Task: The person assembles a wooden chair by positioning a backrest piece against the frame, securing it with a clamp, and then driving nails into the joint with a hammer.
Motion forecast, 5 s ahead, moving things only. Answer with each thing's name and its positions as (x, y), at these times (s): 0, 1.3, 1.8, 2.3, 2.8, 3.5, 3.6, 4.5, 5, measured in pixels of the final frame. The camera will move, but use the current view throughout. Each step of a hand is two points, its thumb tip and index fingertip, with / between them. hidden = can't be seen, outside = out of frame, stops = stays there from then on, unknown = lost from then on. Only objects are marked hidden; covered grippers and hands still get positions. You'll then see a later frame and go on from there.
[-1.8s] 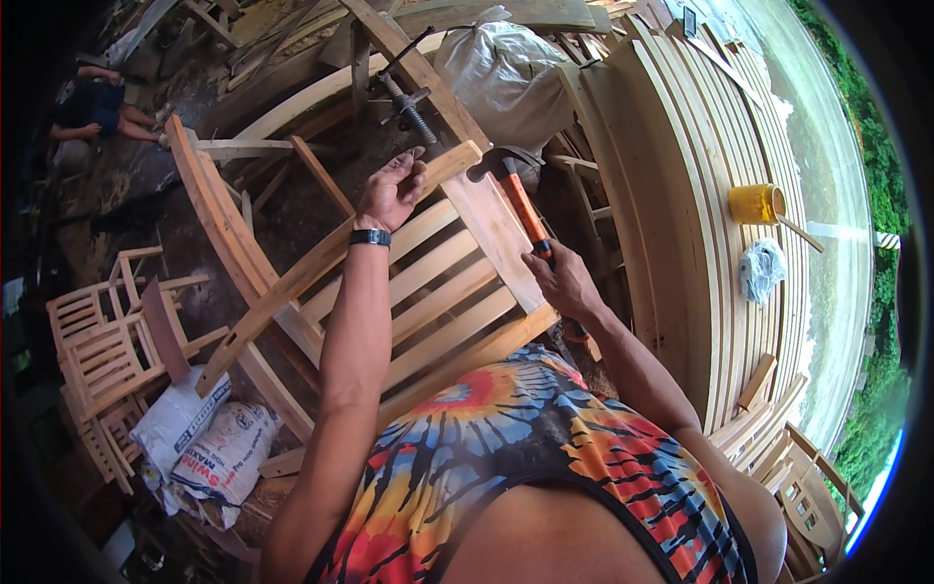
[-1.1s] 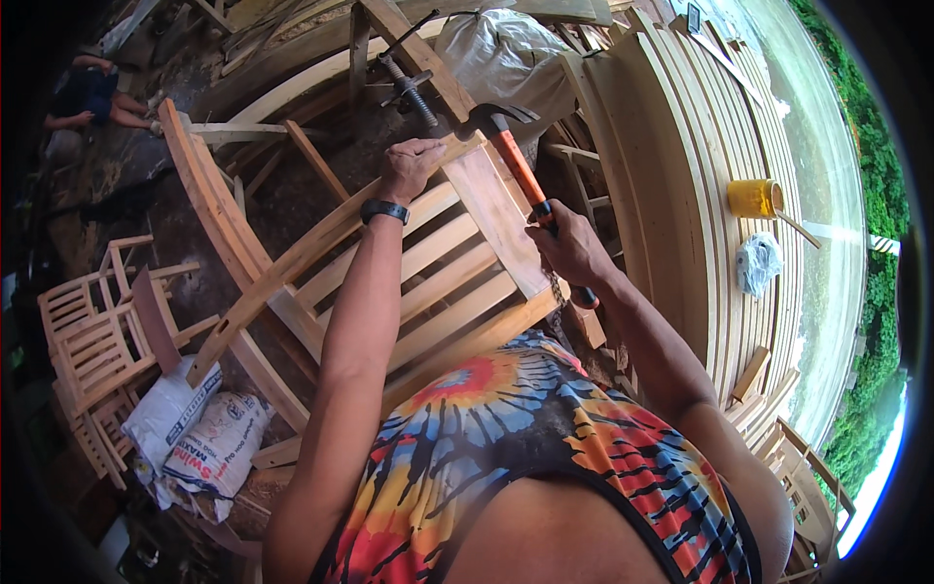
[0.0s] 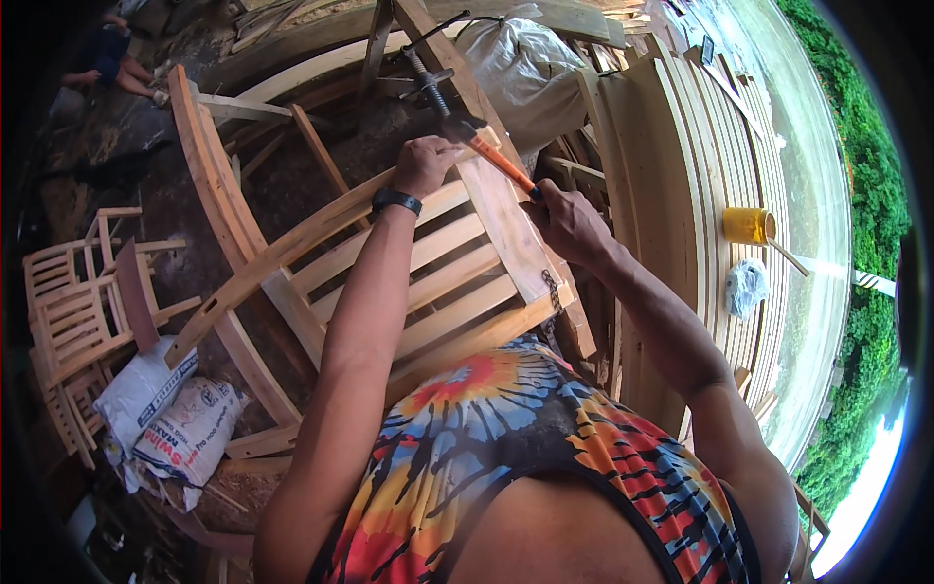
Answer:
claw hammer with orange and black handle: (505, 166) (512, 175) (503, 179) (510, 170) (500, 165) (508, 167) (509, 177) (605, 342) (584, 348)
left hand: (458, 152)/(455, 148) (417, 126)/(424, 122) (424, 123)/(427, 127) (423, 123)/(430, 133) (426, 124)/(433, 135) (431, 123)/(436, 132) (435, 123)/(439, 130) (543, 273)/(541, 268) (540, 259)/(531, 261)
right hand: (529, 203)/(542, 198) (523, 213)/(535, 209) (524, 214)/(537, 210) (518, 210)/(534, 204) (518, 206)/(534, 202) (514, 209)/(533, 204) (519, 209)/(537, 203) (584, 367)/(588, 382) (568, 386)/(574, 392)

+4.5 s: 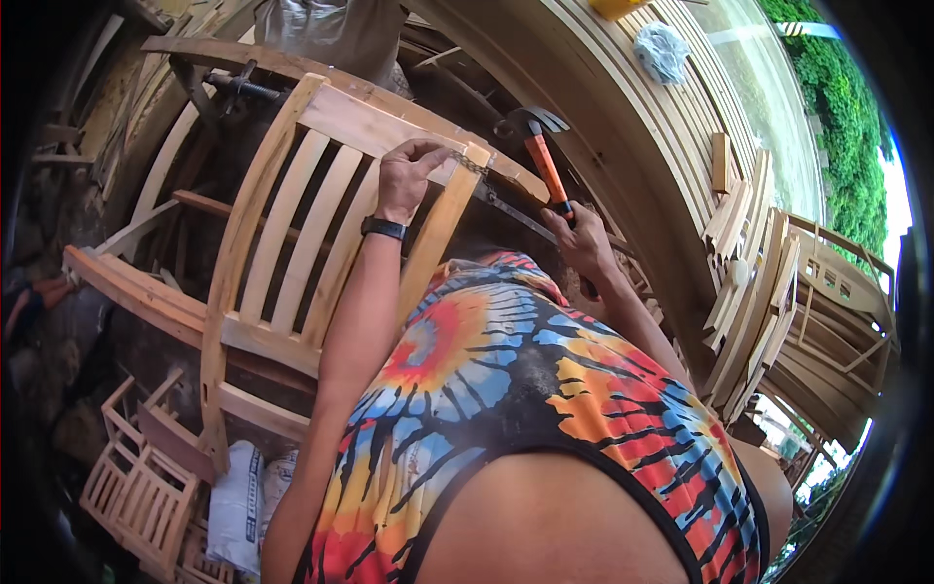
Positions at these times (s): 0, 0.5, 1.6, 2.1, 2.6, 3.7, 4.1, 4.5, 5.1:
claw hammer with orange and black handle: (549, 175) (535, 194) (572, 203) (563, 197) (542, 158) (533, 173) (507, 184) (408, 232) (380, 259)
left hand: (442, 150)/(440, 147) (435, 142)/(431, 150) (440, 144)/(432, 136) (450, 155)/(442, 150) (453, 155)/(446, 149) (458, 158)/(452, 151) (459, 176)/(459, 163) (390, 188)/(391, 194) (349, 221)/(351, 224)
right hand: (544, 211)/(561, 224) (544, 240)/(556, 244) (577, 247)/(582, 253) (572, 241)/(577, 245) (560, 211)/(556, 197) (553, 214)/(548, 196) (539, 235)/(530, 205) (470, 184)/(495, 146) (484, 169)/(519, 150)

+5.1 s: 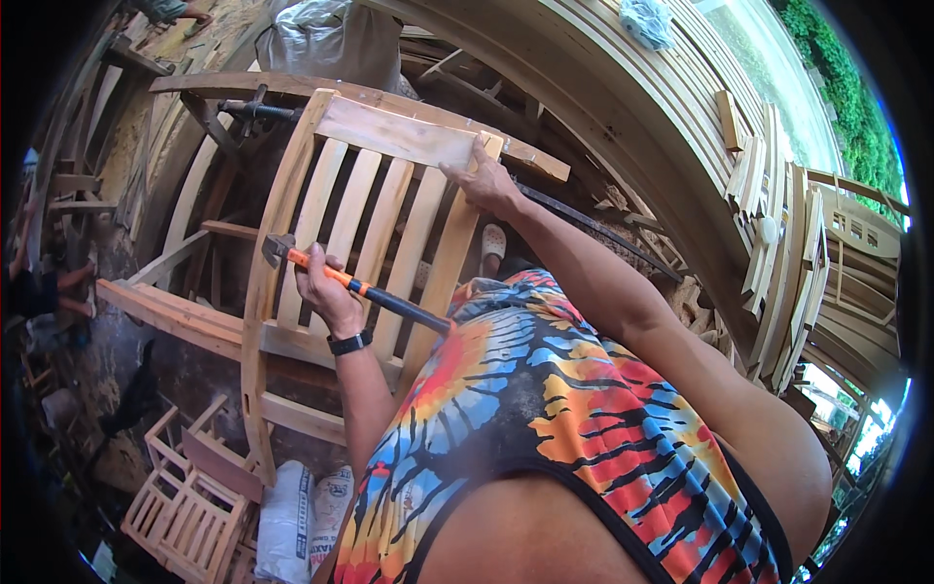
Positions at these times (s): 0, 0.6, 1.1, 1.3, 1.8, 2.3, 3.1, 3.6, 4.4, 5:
claw hammer with orange and black handle: (344, 279) (305, 308) (302, 340) (317, 363) (391, 472) (419, 501) (377, 494) (300, 458) (493, 139) (491, 127)
left hand: (307, 247)/(313, 249) (274, 280)/(279, 276) (268, 318)/(273, 313) (278, 352)/(283, 348) (360, 480)/(359, 474) (399, 515)/(397, 507) (348, 512)/(350, 501) (279, 465)/(274, 454) (391, 223)/(321, 187) (389, 231)/(327, 190)
right hand: (440, 171)/(485, 143) (417, 186)/(455, 150) (398, 202)/(432, 161) (389, 217)/(407, 184) (387, 370)/(345, 362) (347, 435)/(308, 439) (349, 424)/(316, 427) (356, 458)/(309, 433) (515, 204)/(514, 120) (523, 199)/(506, 125)

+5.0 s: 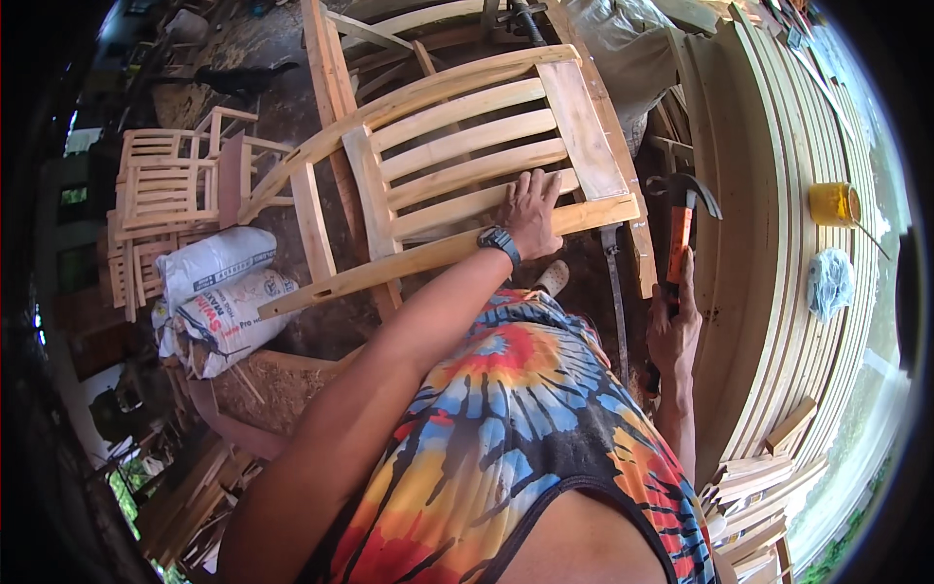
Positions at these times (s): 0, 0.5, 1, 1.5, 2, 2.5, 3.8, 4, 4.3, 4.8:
claw hammer with orange and black handle: (679, 245) (695, 254) (660, 253) (677, 243) (694, 264) (652, 239) (657, 237) (680, 272) (673, 274) (651, 244)
left hand: (558, 235)/(559, 175) (555, 233)/(559, 175) (559, 232)/(562, 173) (555, 232)/(560, 173) (554, 231)/(558, 174) (554, 235)/(560, 176) (570, 233)/(561, 172) (523, 184)/(516, 171) (528, 203)/(538, 191) (541, 207)/(548, 202)
right hand: (655, 295)/(686, 252) (659, 298)/(702, 259) (647, 292)/(681, 253) (654, 290)/(689, 249) (650, 298)/(696, 266) (632, 289)/(664, 248) (642, 282)/(672, 249) (646, 302)/(678, 270) (648, 315)/(660, 289) (624, 290)/(636, 261)

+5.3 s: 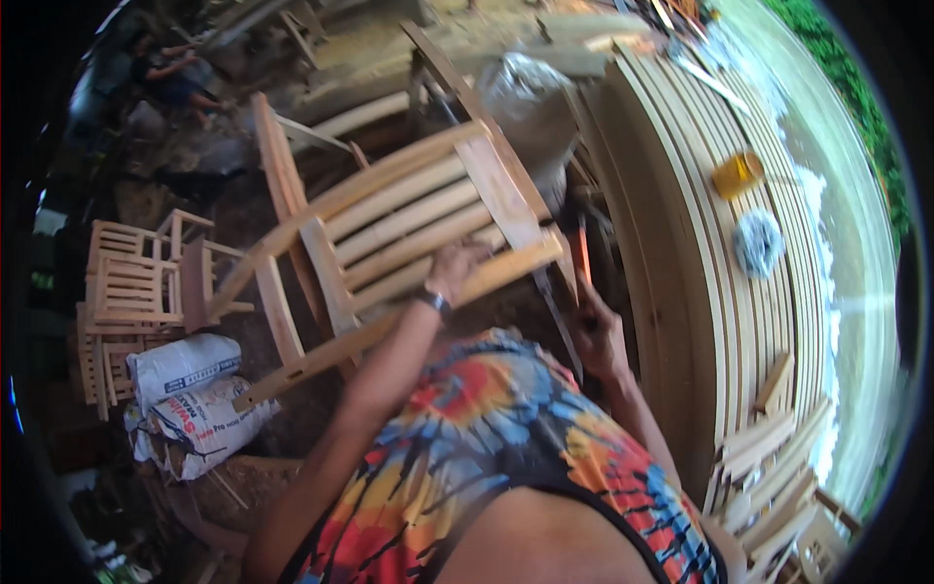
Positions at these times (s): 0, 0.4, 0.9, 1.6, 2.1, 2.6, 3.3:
claw hammer with orange and black handle: (582, 251) (587, 285) (570, 281) (554, 272) (563, 278) (552, 270) (553, 261)
left hand: (478, 247)/(478, 249) (512, 247)/(511, 244) (520, 249)/(516, 247) (523, 256)/(519, 251) (497, 241)/(497, 223) stops
right hand: (567, 321)/(579, 274) (571, 327)/(578, 328) (569, 324)/(579, 317) (563, 305)/(578, 303) (563, 300)/(577, 298) (561, 300)/(574, 302) (565, 293)/(578, 293)

